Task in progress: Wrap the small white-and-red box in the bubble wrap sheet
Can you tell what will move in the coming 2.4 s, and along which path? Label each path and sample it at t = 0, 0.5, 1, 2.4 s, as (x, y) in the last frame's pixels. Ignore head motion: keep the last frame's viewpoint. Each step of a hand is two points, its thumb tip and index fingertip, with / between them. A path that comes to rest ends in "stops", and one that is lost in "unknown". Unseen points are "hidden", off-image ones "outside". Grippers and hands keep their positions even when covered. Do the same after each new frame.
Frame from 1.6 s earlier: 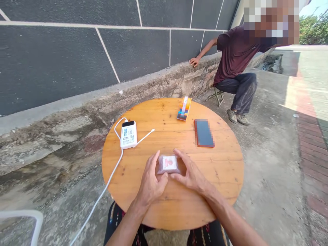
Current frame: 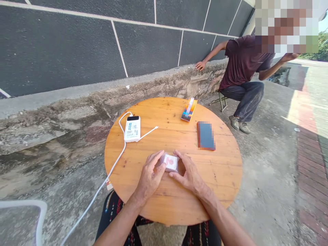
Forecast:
left hand: (163, 163)/(165, 152) (163, 163)/(168, 154) (156, 159)/(158, 150) (162, 165)/(163, 153)
right hand: (172, 173)/(175, 151) (172, 170)/(175, 151) (184, 160)/(182, 148) (185, 159)/(183, 154)

